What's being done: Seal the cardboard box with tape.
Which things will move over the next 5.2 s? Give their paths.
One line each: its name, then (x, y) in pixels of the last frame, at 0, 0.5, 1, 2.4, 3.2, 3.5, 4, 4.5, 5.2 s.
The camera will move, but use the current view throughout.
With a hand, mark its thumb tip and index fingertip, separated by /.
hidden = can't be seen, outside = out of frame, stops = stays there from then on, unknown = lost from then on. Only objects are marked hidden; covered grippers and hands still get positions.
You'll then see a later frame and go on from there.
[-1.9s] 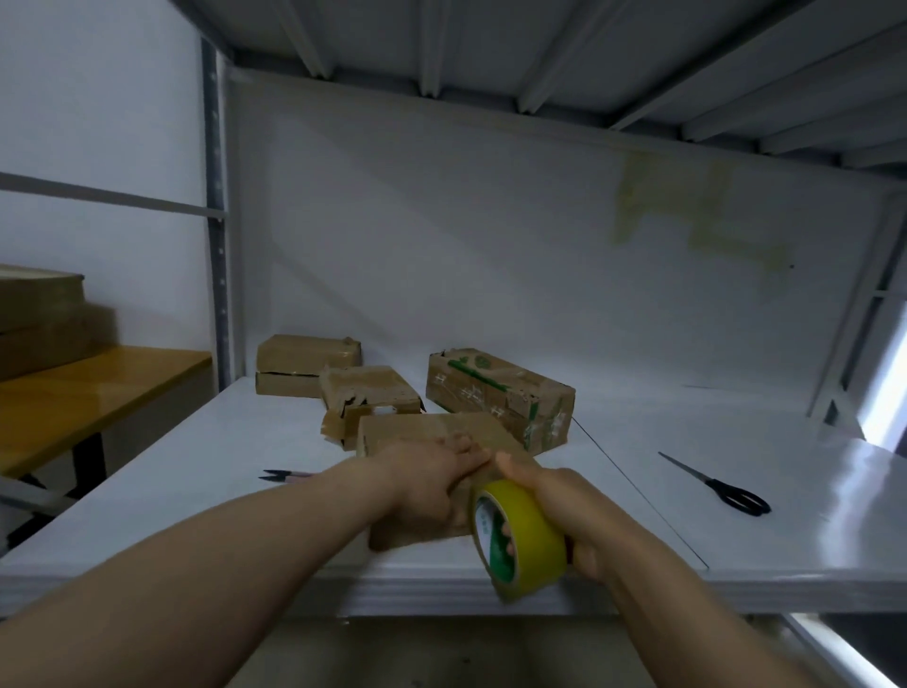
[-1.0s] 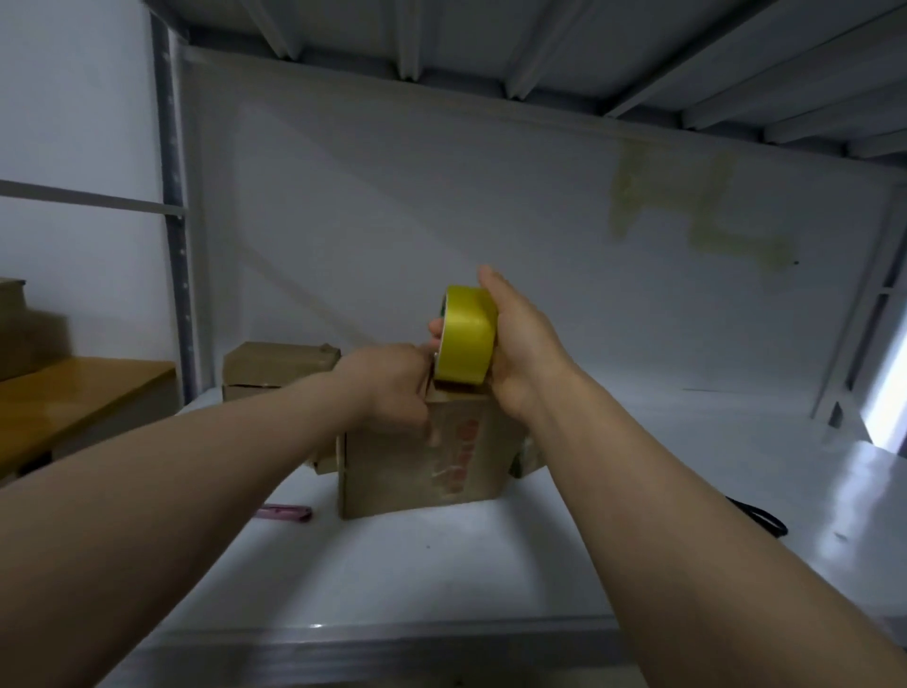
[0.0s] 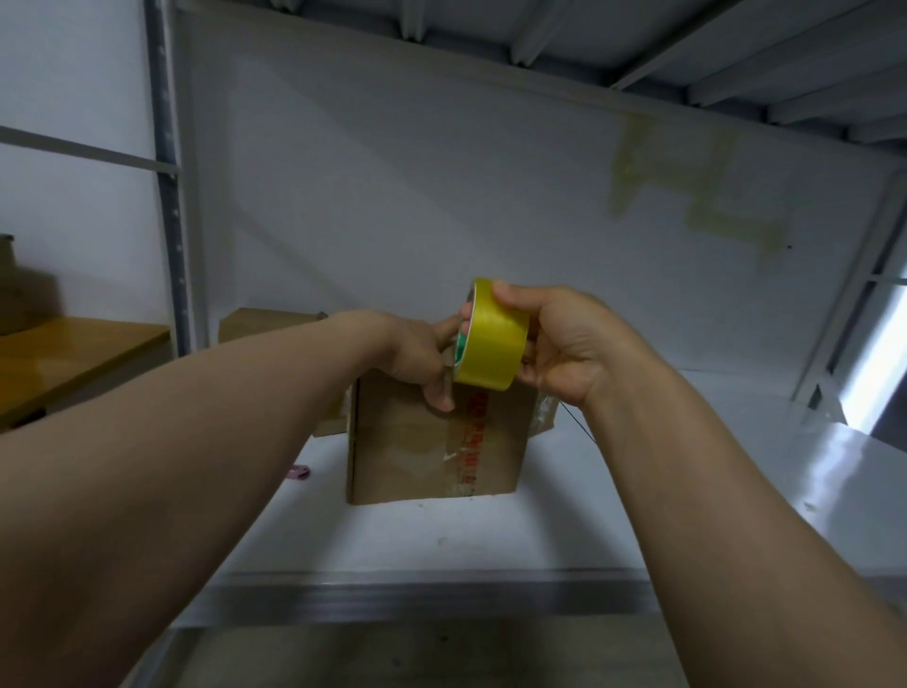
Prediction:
cardboard box with red print: (437, 437) (428, 435) (430, 430) (429, 482) (422, 479) (431, 477) (448, 470) (465, 432) (459, 428)
yellow tape roll: (490, 335) (487, 389) (497, 425) (456, 396) (509, 468) (517, 493) (504, 539) (455, 511) (431, 539)
small pink-handled snips: (296, 472) hidden hidden hidden hidden hidden hidden hidden (260, 468)
left hand: (450, 408)/(469, 339) (439, 394)/(469, 337) (447, 399)/(474, 332) (436, 490)/(412, 366) (436, 494)/(454, 377) (438, 491)/(454, 383) (440, 494)/(474, 424) (447, 448)/(441, 451) (253, 465)/(242, 452)
right hand: (484, 290)/(467, 301) (486, 354)/(469, 355) (493, 380)/(478, 383) (459, 366)/(456, 376) (494, 394)/(494, 409) (498, 415)/(501, 431) (488, 464)/(496, 482) (456, 413)/(460, 478) (326, 417)/(342, 434)

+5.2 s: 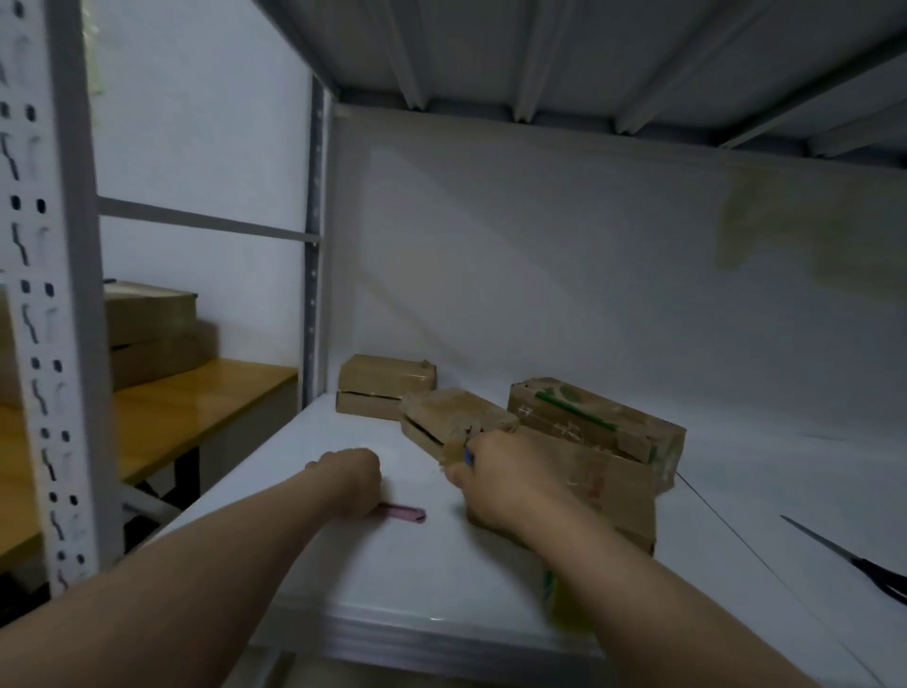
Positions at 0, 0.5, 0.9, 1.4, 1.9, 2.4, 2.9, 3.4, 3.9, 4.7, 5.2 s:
cardboard box with red print: (581, 489) (581, 489) (564, 486) (586, 503) (597, 511) (597, 511) (597, 511) (588, 509) (577, 510) (563, 517) (555, 511)
yellow tape roll: (567, 601) (567, 601) (582, 572) (554, 584) (542, 584) (549, 588) (546, 586) (543, 586) (529, 611) (448, 540) (432, 533)
small pink-handled snips: (388, 509) (438, 437) (592, 473) (604, 475) (632, 478) (632, 547) (619, 544) (607, 459) (591, 487) (584, 505) (594, 487)
left hand: (375, 504)/(364, 491) (439, 449)/(445, 445) (610, 495)/(581, 543) (588, 534)/(574, 547) (580, 547)/(559, 554) (587, 548)/(574, 560) (587, 541)/(570, 551) (586, 543)/(567, 555) (577, 561)/(567, 569) (500, 496)/(485, 508) unknown
right hand: (453, 466)/(467, 483) (460, 475)/(453, 445) (584, 493)/(590, 488) (578, 512)/(597, 499) (629, 480)/(618, 510) (627, 527)/(634, 574) (602, 526)/(615, 546) (570, 476)/(594, 475) (557, 503)/(579, 502) (572, 538)/(588, 517) (579, 484)/(577, 486)

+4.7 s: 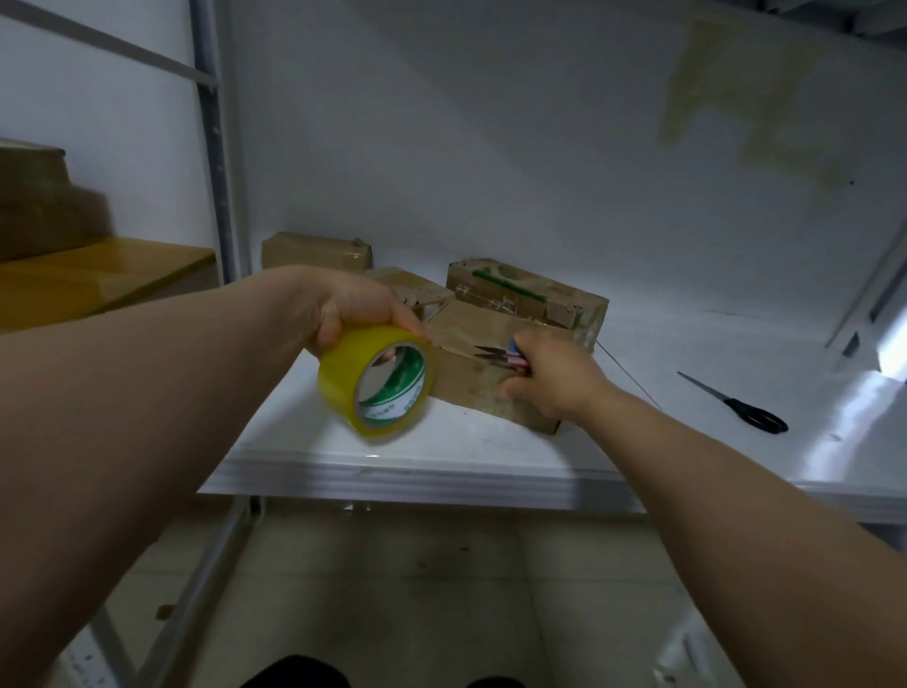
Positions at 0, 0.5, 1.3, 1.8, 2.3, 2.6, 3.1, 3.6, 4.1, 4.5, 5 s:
cardboard box with red print: (489, 366) (483, 363) (481, 381) (488, 312) (485, 334) (472, 333) (461, 333) (465, 343) (467, 337) (486, 338) (492, 302)
yellow tape roll: (376, 380) (361, 378) (339, 374) (351, 326) (348, 325) (348, 328) (342, 323) (347, 319) (369, 309) (372, 304) (350, 302)
small pink-handled snips: (510, 359) (520, 344) hidden hidden (633, 321) (483, 272) (490, 276) (500, 278) (500, 261) (501, 232) (643, 165)
right hand: (497, 388)/(513, 369) (506, 340)/(505, 346) (536, 346)/(551, 365) (559, 316)/(576, 303) (612, 317)/(596, 318) (495, 276)/(468, 266) (473, 274)/(458, 265) (471, 284)/(452, 253) (468, 264)/(450, 249) (480, 232)/(461, 218) (605, 159)/(593, 159)

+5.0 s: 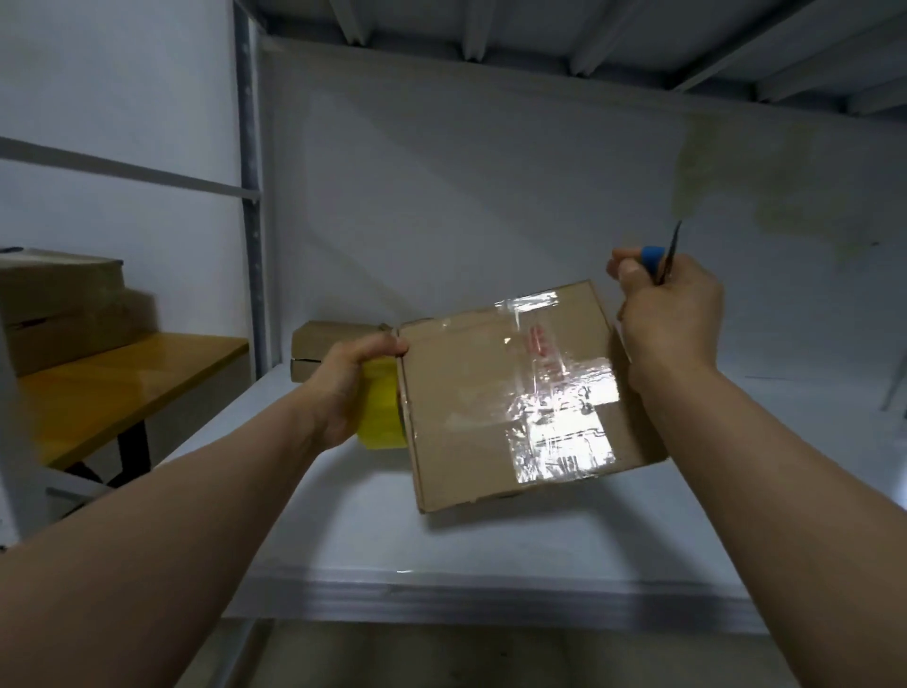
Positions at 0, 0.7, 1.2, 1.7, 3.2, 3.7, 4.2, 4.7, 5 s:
cardboard box with red print: (524, 400) (509, 434) (514, 437) (514, 440) (518, 422) (514, 426) (512, 429) (498, 491) (486, 485)
yellow tape roll: (380, 403) (385, 395) (369, 400) (347, 447) (488, 460) (479, 476) (483, 481) (455, 401) (458, 417)
small pink-handled snips: (667, 262) (630, 342) (560, 355) (552, 354) (526, 404) (515, 424) (522, 433) (493, 390) (499, 430)
left hand: (407, 346)/(419, 354) (433, 379)/(410, 351) (401, 347)/(403, 355) (388, 389)/(386, 397) (462, 319)/(466, 322) (459, 371)/(454, 373) (455, 411)/(465, 350) (446, 448)/(442, 377) (458, 520)/(427, 394)
right hand: (627, 257)/(616, 258) (571, 355)/(599, 334) (542, 369)/(543, 359) (541, 375)/(534, 352) (475, 377)/(490, 427) (475, 401)/(475, 444) (478, 403)/(476, 441) (468, 380)/(457, 399) (471, 357)/(460, 393)

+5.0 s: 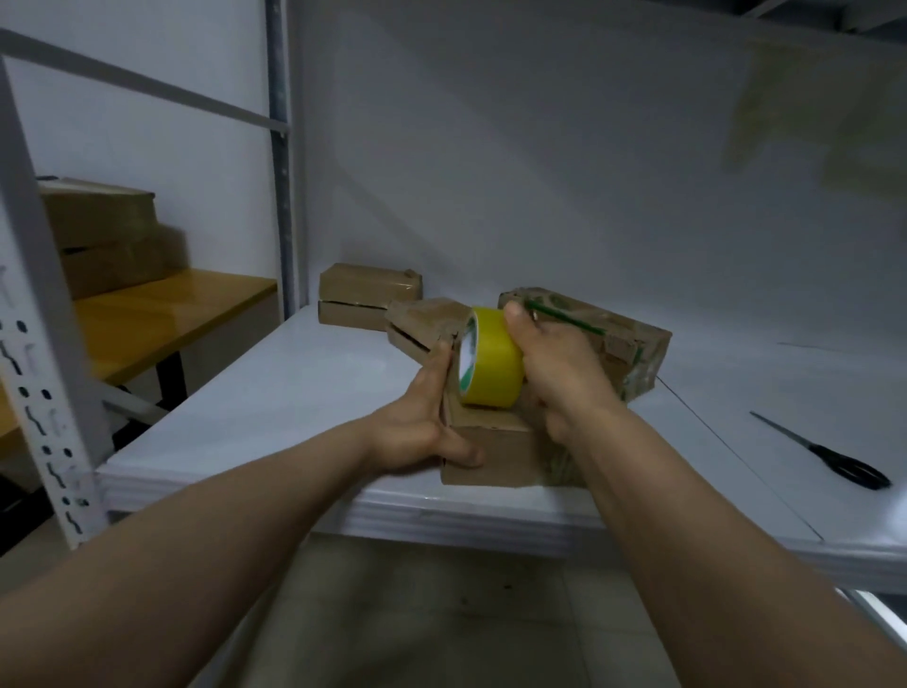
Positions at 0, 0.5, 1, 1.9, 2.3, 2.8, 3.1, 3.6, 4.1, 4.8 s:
cardboard box with red print: (513, 426) (534, 415) (539, 415) (529, 379) (527, 378) (517, 374) (522, 377) (512, 405) stops
yellow tape roll: (490, 357) (508, 525) (511, 512) (529, 260) (515, 260) (515, 338) (530, 308) (495, 346) (498, 373) (513, 402)
small pink-handled snips: (531, 372) (539, 450) (541, 438) (585, 227) (571, 212) (577, 292) (602, 262) (543, 297) (553, 316) (556, 330)
left hand: (484, 455)/(457, 336) (492, 457)/(469, 373) (492, 451)/(508, 392) (461, 310)/(467, 283) (502, 346)/(494, 269) (452, 329)/(472, 290) (483, 321)/(484, 288) (454, 324)/(468, 310) (456, 383)/(460, 319) (464, 432)/(476, 339)
right hand: (507, 298)/(494, 334) (498, 428)/(511, 473) (502, 424)/(504, 452) (548, 216)/(551, 249) (533, 203)/(534, 240) (532, 291)/(527, 311) (547, 255)/(535, 285) (500, 296)/(505, 316) (511, 304)/(514, 333) (506, 340)/(517, 359)

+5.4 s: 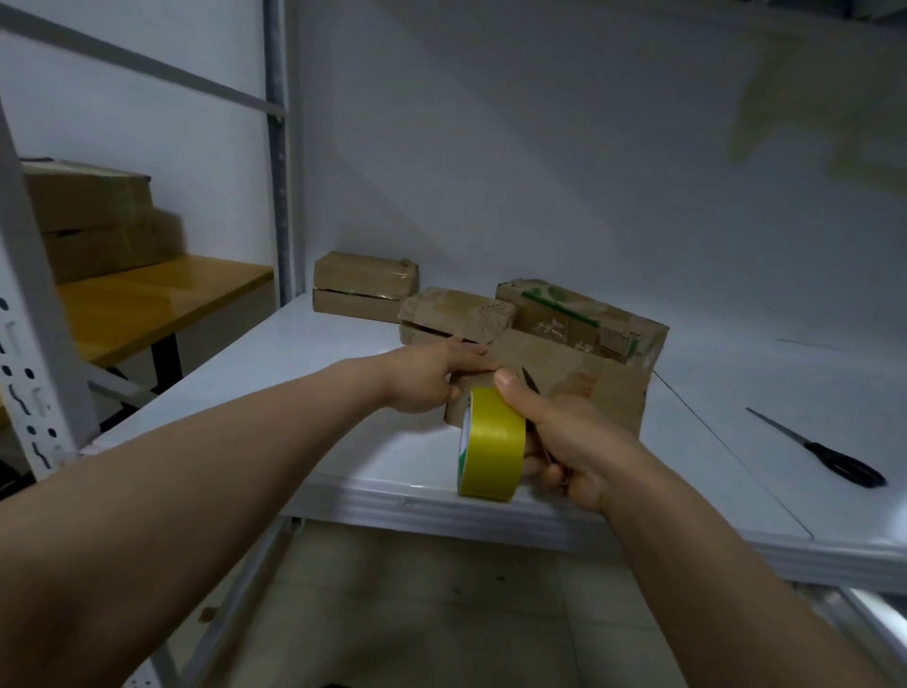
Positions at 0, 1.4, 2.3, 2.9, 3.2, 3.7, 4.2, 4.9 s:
cardboard box with red print: (556, 390) (560, 408) (549, 404) (540, 401) (538, 401) (543, 407) (540, 401) (535, 382)
yellow tape roll: (490, 443) (476, 467) (455, 465) (451, 467) (451, 471) (435, 485) (389, 439) (395, 406)
small pink-handled snips: (534, 390) (509, 369) (516, 409) (506, 409) (497, 412) (497, 369) (484, 389) (507, 343)
left hand: (461, 389)/(497, 355) (496, 407)/(476, 423) (476, 429)/(480, 427) (478, 427)/(484, 430) (479, 429)/(482, 428) (474, 440)/(480, 441) (429, 384)/(433, 395) (420, 334)/(447, 338)
right hand: (492, 375)/(502, 421) (487, 393)/(482, 374) (522, 416)/(526, 406) (525, 434)/(532, 412) (528, 452)/(516, 419) (455, 395)/(487, 370) (461, 418)/(476, 378) (483, 356)/(489, 339)

